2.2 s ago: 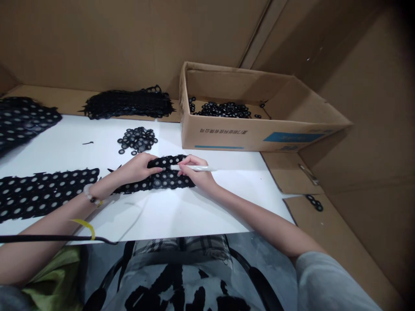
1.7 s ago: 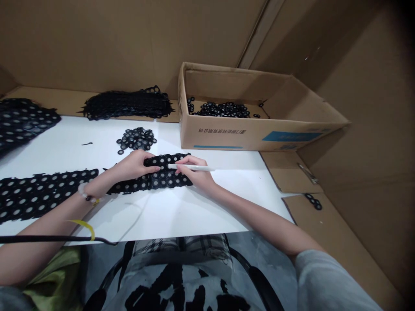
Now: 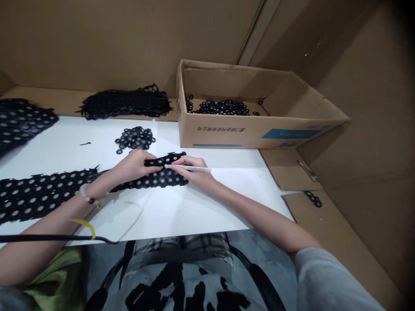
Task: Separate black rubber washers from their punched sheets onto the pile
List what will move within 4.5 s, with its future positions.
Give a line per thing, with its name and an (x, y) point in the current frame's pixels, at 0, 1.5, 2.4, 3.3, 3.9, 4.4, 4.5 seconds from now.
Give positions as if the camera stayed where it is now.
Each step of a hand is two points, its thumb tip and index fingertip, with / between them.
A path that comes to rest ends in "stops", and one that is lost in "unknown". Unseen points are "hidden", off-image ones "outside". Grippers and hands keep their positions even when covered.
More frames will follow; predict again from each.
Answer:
black perforated rubber sheet: (150, 175) (146, 177) (144, 178) (142, 178) (136, 182) stops
white pen-shaped craft knife: (187, 168) (191, 170) (193, 168) (189, 166) (192, 165) (193, 168) (198, 166)
right hand: (174, 167)/(173, 167) (175, 168)/(175, 170) (178, 165)/(179, 168) (175, 165)/(176, 167) (179, 162)/(182, 165) stops

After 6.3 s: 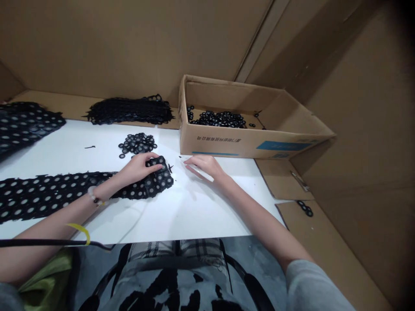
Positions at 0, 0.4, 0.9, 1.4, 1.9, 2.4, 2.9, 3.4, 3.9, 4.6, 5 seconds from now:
black perforated rubber sheet: (137, 184) (143, 185) (147, 182) (143, 182) (146, 183) (148, 180) (151, 181) stops
black rubber washer: hidden hidden hidden hidden (179, 166) (180, 171) (164, 146) hidden hidden hidden hidden
left hand: (162, 164)/(161, 160) (183, 167)/(183, 166) (184, 170)/(177, 168) (185, 176)/(176, 183) (174, 164)/(166, 171) (180, 175)/(172, 180) (162, 152)/(164, 154) (144, 143)/(145, 137) (183, 177)/(172, 177) (176, 175)/(170, 178) (175, 172)/(172, 176)
right hand: (189, 167)/(184, 167) (189, 169)/(188, 170) (185, 172)/(189, 172) (185, 180)/(190, 179) (186, 170)/(190, 172) (185, 170)/(186, 174) (187, 169)/(187, 173) (185, 173)/(184, 173) (182, 176)/(181, 175) (182, 174)/(182, 172) (187, 172)/(187, 175)

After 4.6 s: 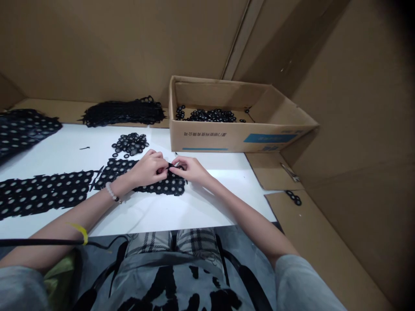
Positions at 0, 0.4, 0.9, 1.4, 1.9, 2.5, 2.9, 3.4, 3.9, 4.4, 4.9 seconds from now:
left hand: (166, 170)/(160, 174) (164, 167)/(162, 171) (135, 143)/(138, 142) (173, 175)/(164, 174) (167, 169)/(165, 172) (169, 170)/(165, 173) (168, 169)/(167, 173) (172, 172)/(167, 176) (172, 172)/(165, 177) (169, 169)/(165, 177) (170, 173)/(165, 177)
right hand: (172, 169)/(173, 167) (178, 168)/(177, 170) (178, 166)/(177, 169) (173, 172)/(173, 172) (172, 172)/(174, 173) (172, 173)/(174, 174) (175, 172)/(178, 174) (172, 170)/(171, 172) stops

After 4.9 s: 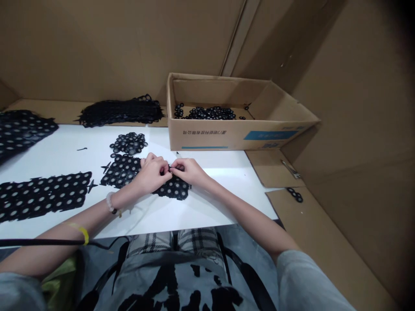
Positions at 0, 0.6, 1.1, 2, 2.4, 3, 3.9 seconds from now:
black perforated rubber sheet: (146, 177) (150, 179) (152, 178) (151, 181) (150, 180) (153, 180) (154, 183)
black rubber washer: (170, 168) (173, 170) (170, 158) (165, 136) stops
left hand: (170, 172)/(165, 177) (168, 176)/(166, 178) (128, 141)/(129, 144) (171, 171)/(162, 172) (163, 167)/(159, 171) (167, 173)/(163, 176) (171, 177)/(169, 180)

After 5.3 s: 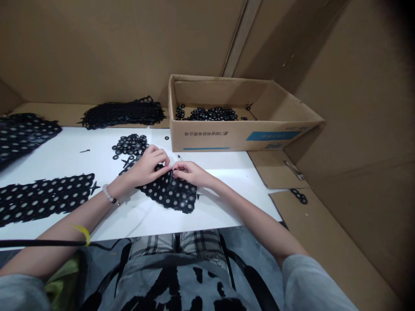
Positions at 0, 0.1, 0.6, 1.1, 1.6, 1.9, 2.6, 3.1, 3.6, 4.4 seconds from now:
black perforated rubber sheet: (160, 182) (159, 183) (160, 181) (164, 185) (163, 181) (171, 177) (170, 181) (170, 183) stops
black rubber washer: hidden hidden (169, 166) (172, 171) (133, 132) hidden hidden hidden hidden hidden
black rubber washer: hidden hidden hidden hidden hidden hidden hidden hidden (170, 164) (135, 138)
left hand: (171, 169)/(167, 169) (173, 175)/(164, 174) (166, 167)/(162, 173) (172, 174)/(167, 180) (133, 135)/(135, 133) (147, 144)/(149, 137) (164, 163)/(165, 163) (174, 174)/(168, 176) (166, 166)/(163, 172) (134, 140)/(139, 137)
right hand: (174, 173)/(173, 176) (173, 172)/(171, 175) (176, 172)/(175, 173) (174, 172)/(175, 176) (177, 171)/(178, 175) (182, 164)/(185, 169) (179, 170)/(182, 173) (175, 173)/(173, 176) (179, 169)/(180, 173) (179, 168)/(178, 173)

